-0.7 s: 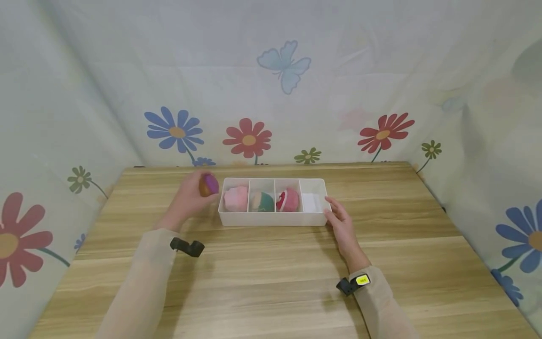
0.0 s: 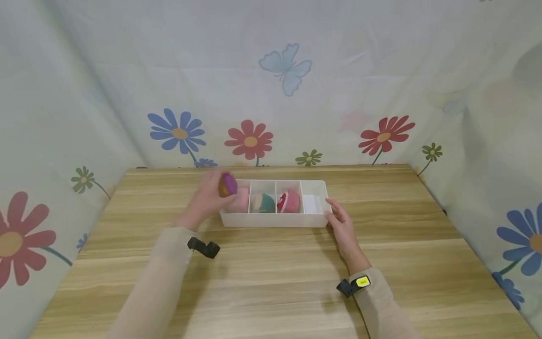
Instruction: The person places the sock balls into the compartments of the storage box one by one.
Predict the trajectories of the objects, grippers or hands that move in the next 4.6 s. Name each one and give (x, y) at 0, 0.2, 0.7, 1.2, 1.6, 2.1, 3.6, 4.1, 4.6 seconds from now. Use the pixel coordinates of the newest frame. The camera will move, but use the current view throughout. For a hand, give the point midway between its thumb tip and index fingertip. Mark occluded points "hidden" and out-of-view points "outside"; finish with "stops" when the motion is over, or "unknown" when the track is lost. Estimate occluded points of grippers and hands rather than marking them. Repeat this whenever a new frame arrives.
purple and mustard yellow sock ball: (228, 185) (233, 184) (244, 184) (259, 183) (273, 185) (291, 187) (320, 194) (315, 198) (313, 201)
left hand: (230, 184) (236, 184) (247, 184) (260, 184) (275, 185) (292, 188) (320, 194) (314, 196) (295, 194)

